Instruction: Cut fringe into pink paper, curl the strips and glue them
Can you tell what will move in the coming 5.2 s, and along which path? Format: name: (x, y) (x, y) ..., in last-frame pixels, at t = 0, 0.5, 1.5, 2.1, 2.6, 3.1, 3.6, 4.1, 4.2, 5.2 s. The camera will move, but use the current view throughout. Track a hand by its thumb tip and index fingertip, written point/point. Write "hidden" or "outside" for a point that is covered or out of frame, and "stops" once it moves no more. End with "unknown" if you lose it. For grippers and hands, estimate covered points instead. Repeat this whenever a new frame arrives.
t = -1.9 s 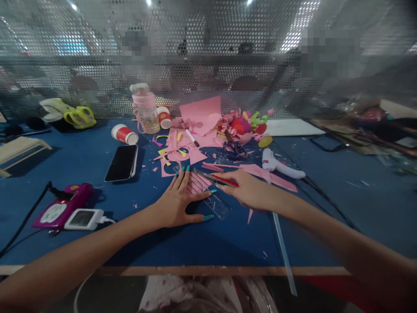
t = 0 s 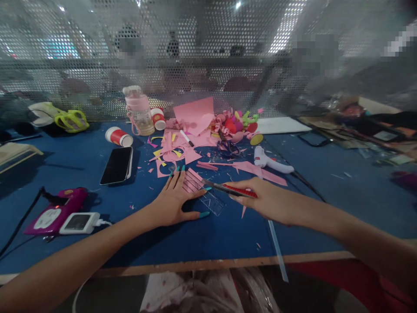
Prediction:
red utility knife: (237, 190) (239, 191) (245, 195) (240, 165) (202, 137) (204, 144) stops
clear plastic ruler: hidden (205, 197) (205, 198) (207, 198) (206, 195) (202, 192) (202, 199) (163, 224) stops
lined pink paper piece: hidden (193, 182) (193, 182) (193, 181) (193, 180) (193, 181) (191, 180) (186, 179) (186, 179) (179, 171)
right hand: (233, 196)/(222, 185) (234, 195)/(222, 185) (239, 200)/(226, 188) (234, 169)/(229, 152) (204, 145)/(205, 135) (195, 165)/(199, 163) (191, 170)/(198, 172) (192, 170)/(202, 180) (193, 169)/(203, 178) (189, 181)/(200, 186)

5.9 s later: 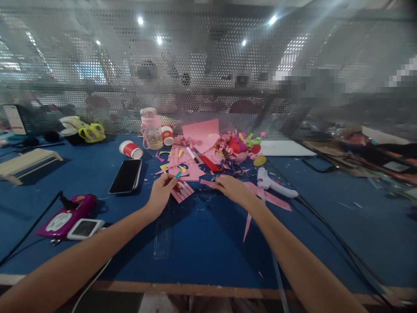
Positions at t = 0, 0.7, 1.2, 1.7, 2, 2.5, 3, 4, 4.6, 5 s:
pink paper strip: (209, 184) (190, 195) (191, 190) (192, 186) (195, 186) (201, 185) (208, 189) (203, 169) (220, 186) (209, 180)
left hand: (179, 177)/(178, 181) (184, 181)/(184, 184) (184, 181)/(183, 179) (185, 182)/(183, 180) (190, 183)/(184, 178) (183, 169)/(178, 168) (196, 183)/(192, 171) (176, 174)/(179, 171) (185, 179)/(188, 167) (196, 190)/(196, 172)
right hand: (214, 185)/(217, 188) (191, 199)/(199, 202) (194, 191)/(196, 201) (200, 178)/(200, 192) (196, 182)/(193, 191) (204, 185)/(201, 188) (207, 189)/(205, 190) (228, 163)/(216, 165) (211, 184)/(207, 173) (215, 171)/(211, 180)

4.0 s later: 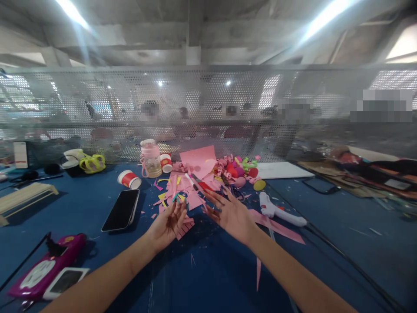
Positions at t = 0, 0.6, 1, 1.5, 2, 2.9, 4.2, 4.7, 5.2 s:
pink paper strip: (201, 199) (219, 218) (208, 212) (205, 222) (207, 219) (201, 215) (204, 212) (206, 216) (205, 222)
left hand: (173, 205)/(176, 202) (182, 211)/(185, 197) (194, 224)/(193, 203) (200, 234)/(194, 231) (190, 214)/(186, 217) (196, 222)/(191, 218) (189, 212)/(185, 216) (186, 209)/(182, 215) (185, 209)/(183, 214)
right hand: (225, 191)/(213, 193) (209, 217)/(204, 204) (212, 201)/(209, 211) (207, 206)/(210, 215) (208, 206)/(207, 213) (201, 219)/(200, 221) (217, 196)/(208, 203) (219, 196)/(220, 200) (215, 199)/(215, 200)

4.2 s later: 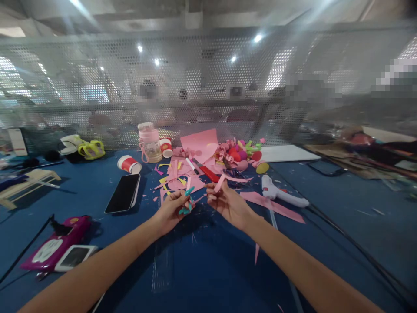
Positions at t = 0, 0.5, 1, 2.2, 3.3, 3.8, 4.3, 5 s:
pink paper strip: (205, 194) (208, 198) (207, 203) (198, 198) (198, 199) (196, 202) (195, 197) (188, 200)
left hand: (190, 194)/(187, 199) (187, 192)/(184, 197) (186, 191)/(184, 197) (197, 204)/(197, 193) (184, 188)/(185, 196) (187, 193)/(199, 192) (189, 192)/(196, 189) (195, 198)/(199, 193)
right hand: (220, 178)/(210, 186) (222, 178)/(223, 182) (217, 181)/(217, 182) (200, 207)/(204, 208) (205, 192)/(206, 206) (204, 198)/(200, 201) (202, 201)/(195, 197) (203, 200)/(199, 196)

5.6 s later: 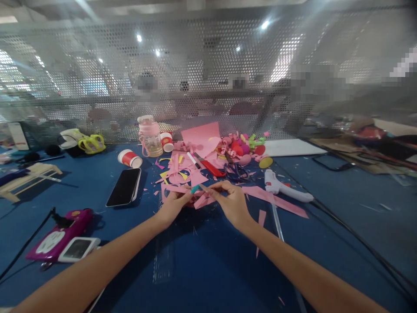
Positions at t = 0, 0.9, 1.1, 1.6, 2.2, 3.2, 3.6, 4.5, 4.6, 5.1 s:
pink paper strip: (198, 197) (196, 202) (198, 201) (193, 194) (193, 188) (199, 191) (203, 195) (209, 192) (209, 192) (209, 188)
left hand: (195, 189)/(199, 191) (204, 209)/(201, 201) (203, 205)/(199, 201) (196, 190)/(193, 190) (188, 183)/(184, 188) (195, 192)/(196, 193) (198, 200)/(198, 205) (198, 195)/(203, 190) (199, 197)/(205, 190) (196, 192)/(199, 182)
right hand: (207, 188)/(206, 190) (206, 189)/(203, 193) (204, 189)/(203, 193) (203, 191)/(203, 190) (203, 192)/(201, 186) (202, 188)/(194, 186) (202, 192)/(203, 198) (207, 195)/(214, 195) (207, 195)/(213, 193) (208, 192)/(213, 190)

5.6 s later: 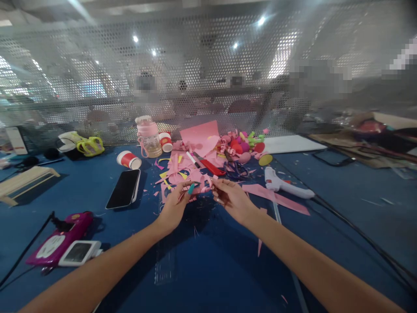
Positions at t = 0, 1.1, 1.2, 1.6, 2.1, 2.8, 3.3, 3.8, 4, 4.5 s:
pink paper strip: (205, 184) (203, 181) (203, 182) (198, 185) (197, 190) (201, 197) (202, 197) (199, 193) (198, 190) (199, 189)
left hand: (193, 189)/(195, 182) (188, 184)/(187, 190) (188, 184)/(187, 190) (184, 183)/(184, 188) (194, 189)/(193, 195) (202, 205)/(204, 203) (196, 202)/(196, 206) (198, 195)/(188, 201) (195, 191)/(189, 198) (198, 192)/(195, 197)
right hand: (212, 179)/(216, 185) (228, 169)/(215, 181) (219, 176)/(216, 184) (209, 184)/(215, 175) (205, 189)/(208, 185) (206, 196)/(205, 193) (205, 192)/(208, 193) (202, 191)/(204, 196) (203, 190)/(204, 188) (205, 192)/(209, 193)

